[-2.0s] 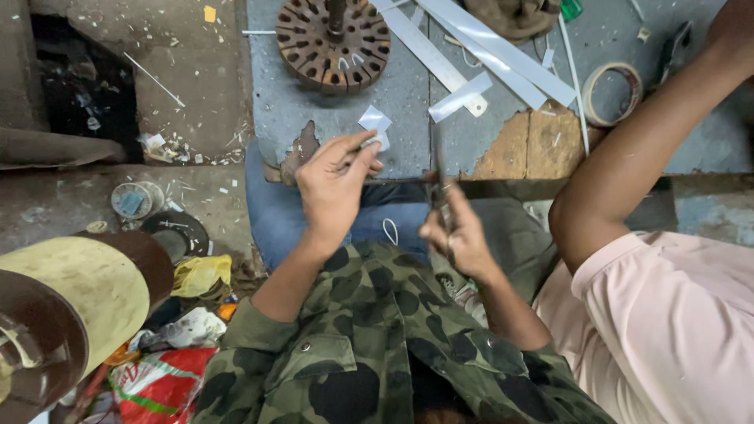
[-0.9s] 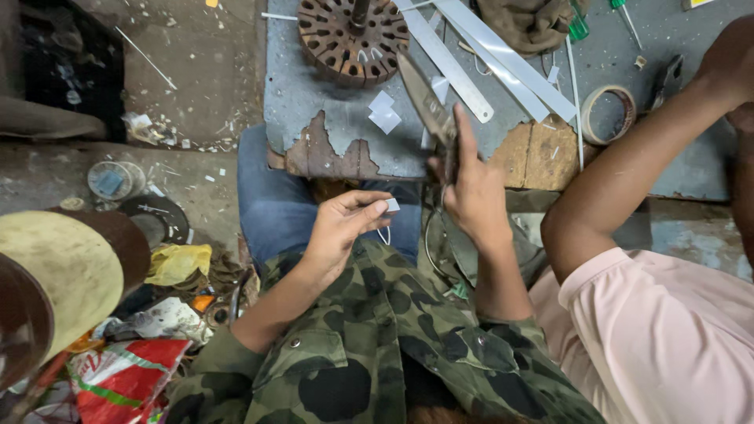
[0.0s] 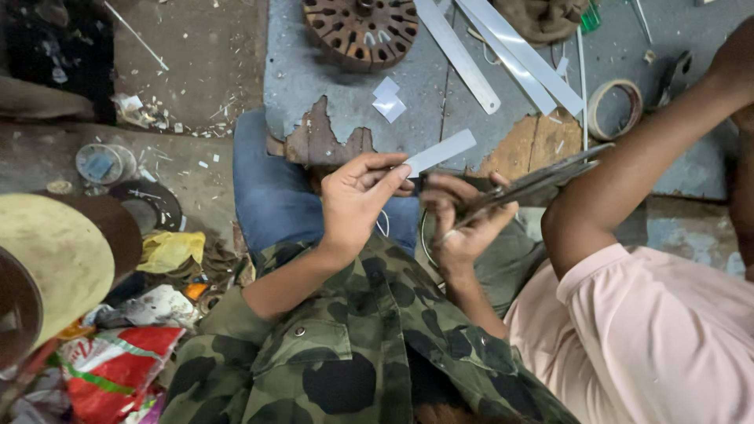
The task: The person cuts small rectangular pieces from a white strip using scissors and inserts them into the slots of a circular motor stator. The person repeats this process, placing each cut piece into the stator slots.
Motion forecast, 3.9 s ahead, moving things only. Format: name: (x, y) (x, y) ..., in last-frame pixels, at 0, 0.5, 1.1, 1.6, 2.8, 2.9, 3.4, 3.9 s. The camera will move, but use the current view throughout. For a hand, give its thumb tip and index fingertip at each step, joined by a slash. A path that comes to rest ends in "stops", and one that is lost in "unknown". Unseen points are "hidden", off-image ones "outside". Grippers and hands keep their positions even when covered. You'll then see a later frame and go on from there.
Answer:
large metal scissors: (501, 196) (517, 165) (516, 158) (519, 159) (428, 216) (429, 212) (420, 211) (461, 184)
short white strip: (438, 154) (453, 169) (453, 169) (453, 168) (447, 146) (449, 149) (437, 144) (460, 110)
small white rectangular piece: (408, 170) (421, 180) (421, 181) (421, 180) (425, 148) (426, 150) (415, 151) (394, 128)
left hand: (401, 172)/(403, 159) (409, 181)/(420, 163) (408, 184)/(420, 165) (408, 183)/(420, 167) (414, 151)/(418, 136) (416, 154)/(419, 140) (410, 153)/(411, 140) (395, 136)/(397, 117)
right hand: (441, 198)/(488, 177) (436, 171)/(500, 152) (437, 172)/(500, 143) (438, 170)/(498, 148) (425, 274)/(420, 207) (433, 264)/(417, 197) (405, 252)/(409, 193) (432, 216)/(459, 164)

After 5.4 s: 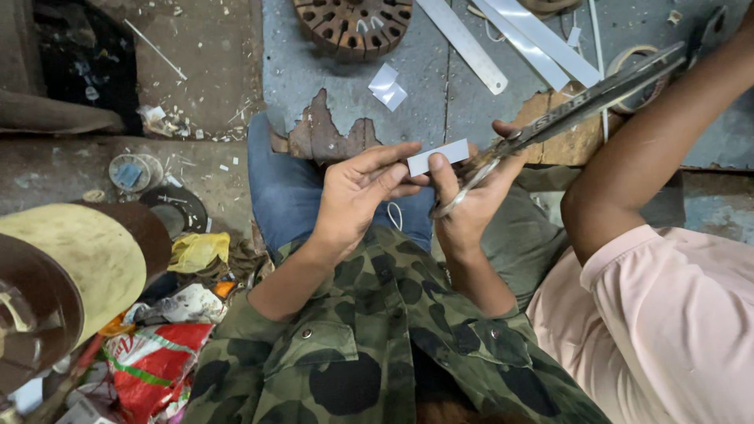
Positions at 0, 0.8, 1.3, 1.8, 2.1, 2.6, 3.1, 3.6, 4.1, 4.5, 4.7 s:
large metal scissors: (514, 141) (519, 142) (523, 150) (439, 225) (433, 203) (427, 201) (435, 199) (466, 96) (440, 96) (475, 99) (474, 137)
short white strip: (438, 158) (438, 161) (440, 156) (418, 126) (438, 138) (432, 137) (443, 78) (443, 78) (443, 78) (445, 95) (438, 125)
small white rectangular piece: (416, 165) (416, 170) hidden hidden hidden hidden (404, 136) (381, 129) (384, 150) (420, 189) (414, 184)
left hand: (401, 169)/(413, 149) (402, 174)/(414, 156) (417, 171)/(417, 140) (399, 130)/(402, 114) (413, 141)/(418, 127) (412, 143)/(414, 131) (400, 138)/(402, 121) (371, 133)/(378, 110) (377, 152)/(386, 136) (409, 188)/(417, 178) (402, 185)/(411, 175)
right hand: (436, 158)/(496, 127) (436, 160)/(498, 131) (433, 159)/(500, 137) (420, 263)/(439, 199) (429, 257)/(425, 193) (416, 246)/(416, 187) (417, 237)/(425, 186) (439, 127)/(493, 65) (424, 125)/(468, 54) (460, 130)/(501, 66) (457, 158)/(494, 100)

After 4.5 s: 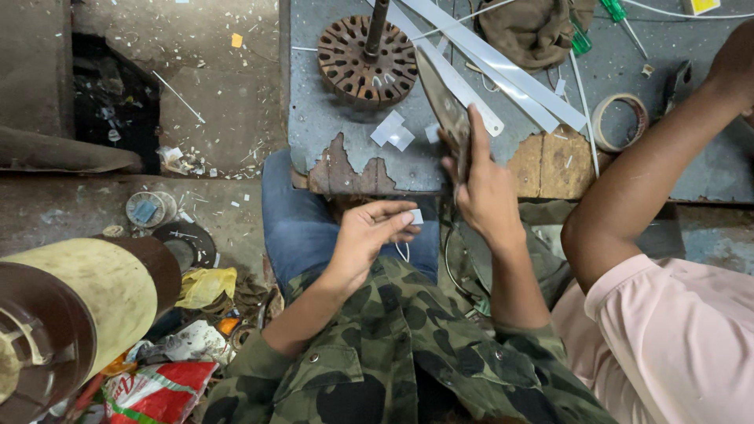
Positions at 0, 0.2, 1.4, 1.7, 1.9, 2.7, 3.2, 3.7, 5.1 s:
large metal scissors: (459, 135) (461, 168) (487, 185) (497, 173) (499, 172) (504, 176) (463, 214) (426, 226) (516, 146)
short white strip: (432, 133) (428, 159) (421, 198) (421, 198) (423, 198) (423, 199) (398, 169) (407, 173) (414, 154)
small white rectangular piece: (415, 217) (409, 213) (415, 200) (414, 199) (415, 200) hidden hidden hidden (385, 161)
left hand: (405, 216)/(412, 207) (398, 214)/(406, 205) (405, 202)/(409, 191) (402, 201)/(413, 185) (402, 202)/(412, 188) (417, 212)/(414, 173) (403, 170)/(404, 153) (413, 173)/(415, 160) (380, 168)/(382, 154)
right hand: (448, 162)/(479, 107) (447, 187)/(476, 136) (428, 195)/(479, 161) (432, 191)/(484, 158) (431, 192)/(484, 158) (432, 195)/(486, 163) (430, 236)/(463, 185) (430, 277)/(419, 214) (478, 156)/(535, 125)

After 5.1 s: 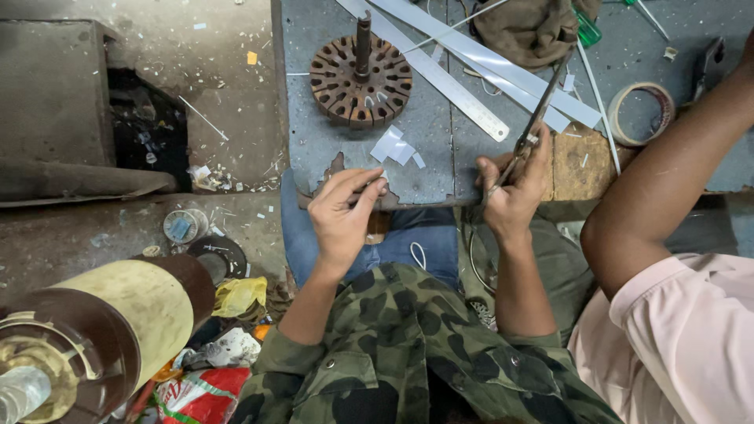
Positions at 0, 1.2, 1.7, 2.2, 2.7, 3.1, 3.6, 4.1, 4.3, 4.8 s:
large metal scissors: (523, 146) (625, 86) (595, 66) (624, 187) (615, 302) (581, 272) (546, 250) (608, 295) (555, 271) (470, 233)
small white rectangular piece: (383, 177) (384, 176) (388, 181) (390, 186) (495, 213) (464, 198) hidden hidden hidden hidden
long white strip: (477, 53) (477, 53) (453, 41) (493, 111) (512, 234) (471, 235) (415, 210) (444, 143) (454, 120) (505, 132)
left hand: (379, 184)/(379, 170) (379, 181)/(380, 168) (381, 187)/(384, 174) (384, 190)/(386, 176) (492, 216)/(501, 206) (458, 202)/(467, 186) (318, 160)/(326, 135) unknown
right hand: (485, 159)/(541, 123) (570, 100)/(649, 72) (552, 101)/(614, 67) (570, 212)/(637, 183) (563, 318)/(596, 296) (537, 294)/(568, 267) (549, 279)/(572, 245) (555, 288)/(630, 278) (516, 277)/(568, 255) (432, 243)/(458, 223)

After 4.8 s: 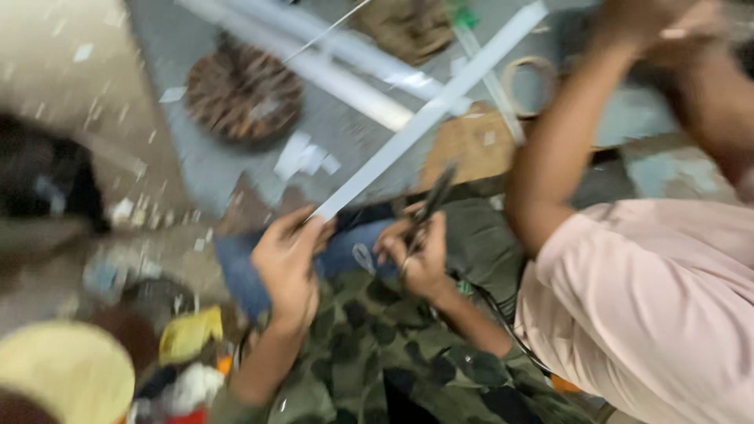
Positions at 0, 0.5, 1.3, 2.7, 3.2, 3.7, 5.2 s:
large metal scissors: (422, 218) (395, 175) (388, 162) (403, 243) (380, 244) (372, 242) (411, 206)
long white strip: (430, 114) (433, 113) (397, 119) (420, 137) (415, 142) (417, 135) (426, 132)
left hand: (315, 222)/(310, 210) (322, 218)/(323, 205) (319, 223)/(322, 204) (329, 211)/(324, 198) (336, 214)/(332, 202) (332, 212)/(329, 200) (325, 231)/(321, 215)
right hand: (388, 235)/(409, 210) (341, 205)/(377, 172) (336, 200)/(370, 163) (396, 271)/(404, 213) (402, 290)/(371, 240) (383, 290)/(365, 237) (372, 229)/(393, 197)

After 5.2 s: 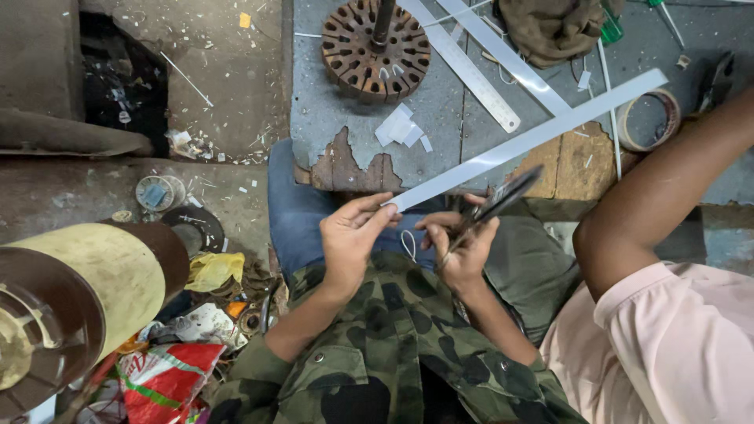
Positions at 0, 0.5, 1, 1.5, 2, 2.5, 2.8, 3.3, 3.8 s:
large metal scissors: (481, 212) (484, 190) (492, 175) stops
long white strip: (528, 141) (566, 130) (529, 136) (522, 138) stops
left hand: (387, 210)/(387, 193) (400, 208)/(404, 194) stops
right hand: (432, 223)/(465, 198) (421, 202)/(470, 178) (426, 196)/(472, 168) stops

